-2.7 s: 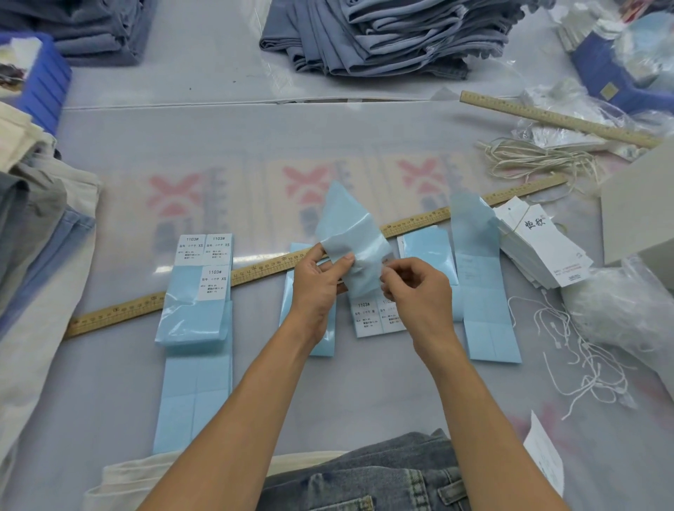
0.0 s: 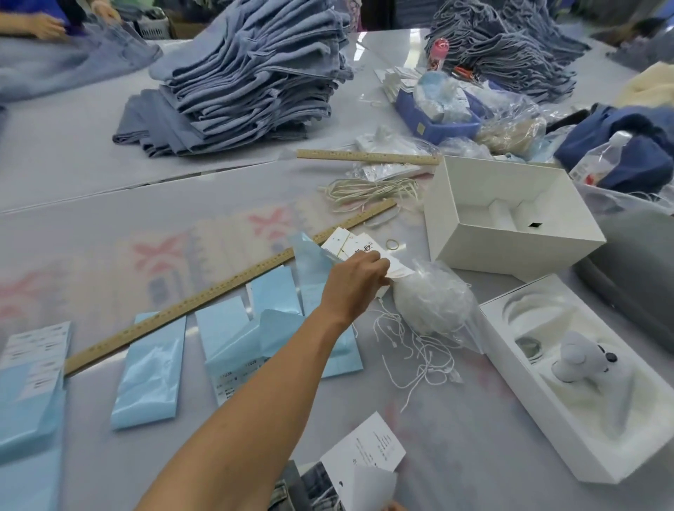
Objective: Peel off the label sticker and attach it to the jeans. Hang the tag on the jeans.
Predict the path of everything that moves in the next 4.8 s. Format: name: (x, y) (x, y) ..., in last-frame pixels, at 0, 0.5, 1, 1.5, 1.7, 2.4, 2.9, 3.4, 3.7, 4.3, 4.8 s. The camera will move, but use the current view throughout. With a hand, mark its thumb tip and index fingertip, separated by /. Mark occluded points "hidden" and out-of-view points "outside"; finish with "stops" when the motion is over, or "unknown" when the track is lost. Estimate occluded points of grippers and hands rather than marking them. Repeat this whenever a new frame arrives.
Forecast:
white hang tag with black characters: hidden hidden hidden outside outside (361, 478) (442, 411) (442, 411) (442, 411) (448, 396) (205, 506)

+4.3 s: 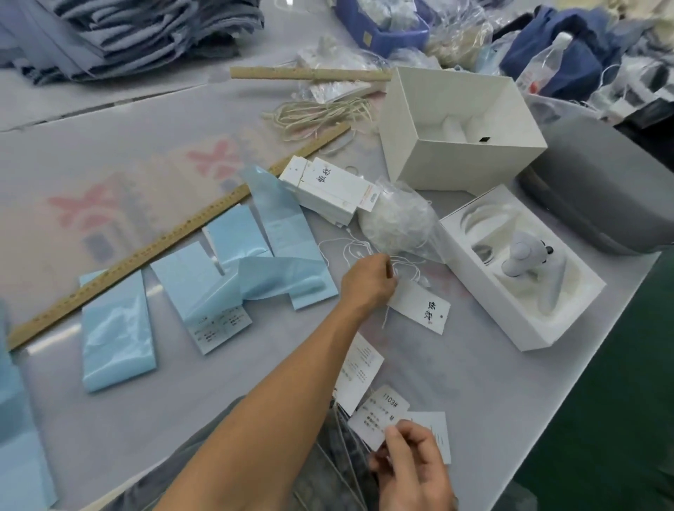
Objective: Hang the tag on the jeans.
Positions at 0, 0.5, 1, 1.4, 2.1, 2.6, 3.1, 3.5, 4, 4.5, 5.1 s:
small white label sticker: (379, 416) (255, 443) outside outside outside outside outside outside outside outside outside
white hang tag with black characters: (417, 303) (210, 431) outside outside outside outside outside outside outside outside outside
left hand: (395, 274)/(389, 275) (188, 496)/(160, 491) outside outside outside outside outside outside outside outside outside
right hand: (382, 429)/(384, 436) (271, 450)/(269, 460) outside outside outside outside outside outside outside outside (340, 380)/(352, 391)

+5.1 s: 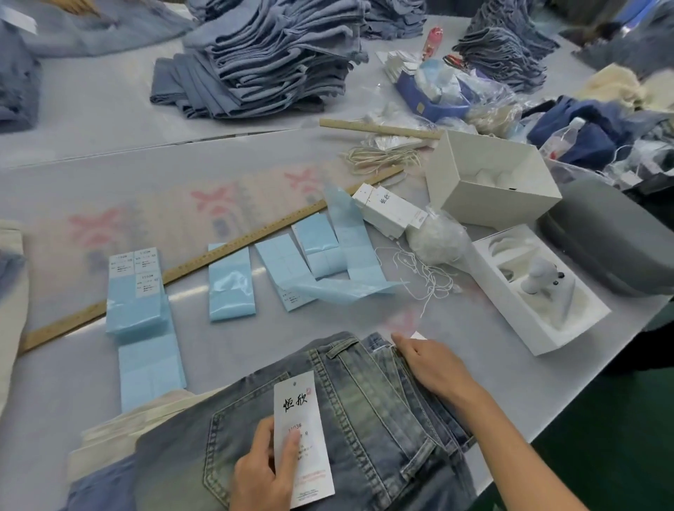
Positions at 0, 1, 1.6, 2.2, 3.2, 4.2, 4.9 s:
small white label sticker: (304, 443) (306, 439) (305, 448) (305, 457) (303, 464) hidden (281, 491)
white hang tag with black characters: (302, 438) (303, 428) (299, 433) (300, 448) (299, 453) (277, 448) (276, 487)
white tag string: hidden (428, 271) (293, 404) (295, 399) (294, 405) (261, 410) (247, 440)
left hand: (298, 436)/(294, 417) (297, 416)/(297, 412) (277, 415)/(293, 426) (272, 419)/(281, 410) (272, 427)/(268, 407) (235, 413)/(253, 396) (238, 411)/(233, 397)
right hand: (396, 332)/(398, 353) (420, 278)/(419, 282) (286, 437)/(281, 434) (295, 411)/(294, 408) (285, 418)/(288, 424) (265, 426)/(272, 379) (240, 409)/(241, 413)

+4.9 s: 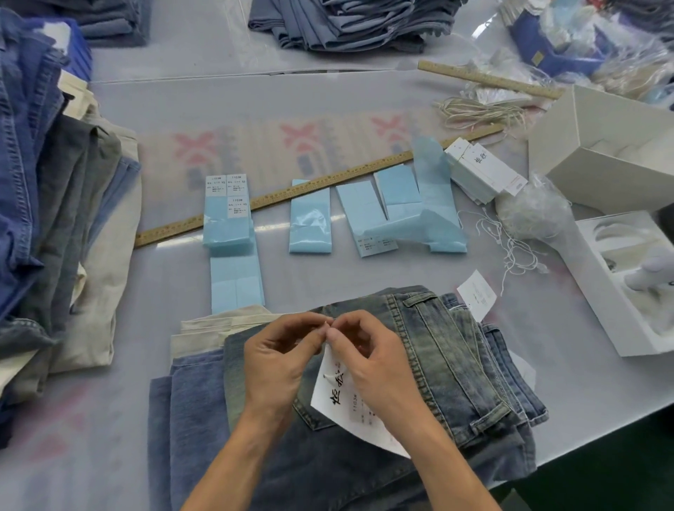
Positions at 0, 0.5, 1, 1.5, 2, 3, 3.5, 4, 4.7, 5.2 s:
small white label sticker: (361, 409) (384, 417) (392, 367) (394, 352) (393, 364) (403, 367) (405, 342) (389, 320) (385, 343) (382, 361)
white hang tag with black characters: (356, 405) (385, 414) (396, 367) (394, 352) (393, 362) (405, 366) (412, 341) (395, 321) (448, 325) (385, 357)
white tag string: (333, 358) (380, 328) (424, 315) (431, 316) (421, 317) (414, 308) (423, 316) (429, 322) (418, 302) (413, 308)
left hand: (326, 331)/(323, 318) (389, 307)/(389, 300) (417, 299)/(415, 302) (404, 293)/(414, 287) (410, 305)/(425, 302) (389, 285)/(392, 291) (398, 298)/(405, 296) (389, 294)/(391, 291) (396, 312)/(411, 311) (386, 319)/(402, 326)
right hand: (328, 330)/(329, 333) (383, 317)/(380, 319) (430, 320)/(430, 321) (429, 308)/(428, 317) (416, 313)/(415, 315) (444, 342)/(443, 339) (452, 362)/(448, 354) (460, 354)/(454, 342) (449, 334)/(440, 326) (439, 343)/(426, 325)

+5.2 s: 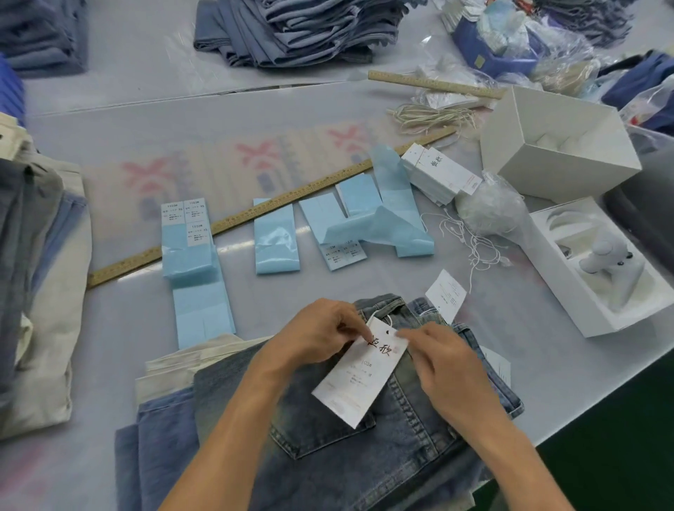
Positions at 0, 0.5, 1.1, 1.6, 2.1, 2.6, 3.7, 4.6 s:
small white label sticker: (358, 376) (354, 368) (355, 364) (353, 359) hidden hidden hidden (383, 402)
white hang tag with black characters: (360, 372) (357, 364) (356, 363) (355, 360) (356, 366) (356, 367) (364, 358) (383, 400)
left hand: (358, 333)/(375, 339) (368, 322)/(370, 318) (386, 321)/(380, 320) (380, 319)/(380, 314) (384, 324)/(387, 307) (383, 330)/(384, 312) (395, 328)/(389, 325) (279, 431)/(261, 410)
right hand: (412, 351)/(397, 334) (378, 341)/(373, 326) (393, 326)/(395, 317) (392, 327)/(396, 315) (393, 327)/(393, 316) (392, 329)/(388, 320) (396, 327)/(393, 321) (413, 356)/(413, 325)

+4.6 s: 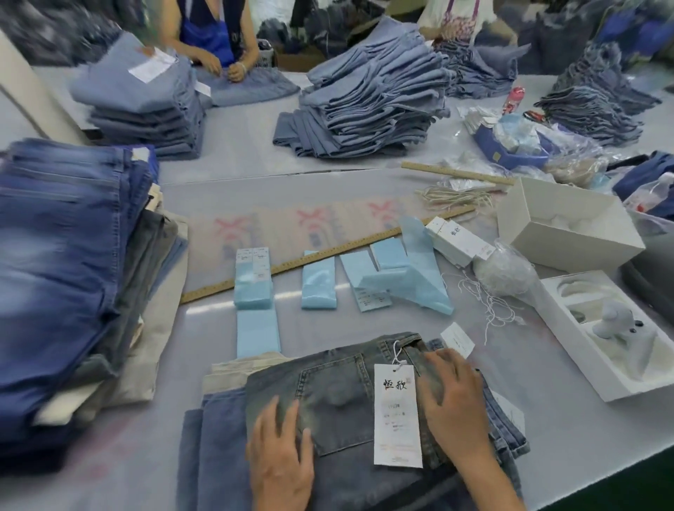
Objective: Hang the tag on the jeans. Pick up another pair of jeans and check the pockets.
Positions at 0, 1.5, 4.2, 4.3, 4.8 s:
small white label sticker: (397, 417) (370, 415) hidden hidden hidden
white hang tag with black characters: (397, 415) (370, 413) hidden hidden hidden
dark blue faded jeans: (58, 269) (58, 269) outside outside outside
left hand: (311, 422)/(297, 410) (267, 456)/(255, 455) outside outside (0, 197)/outside
right hand: (424, 379)/(425, 353) (440, 414)/(453, 394) (83, 206)/(118, 192) (90, 192)/(132, 185) (8, 170)/(15, 158)

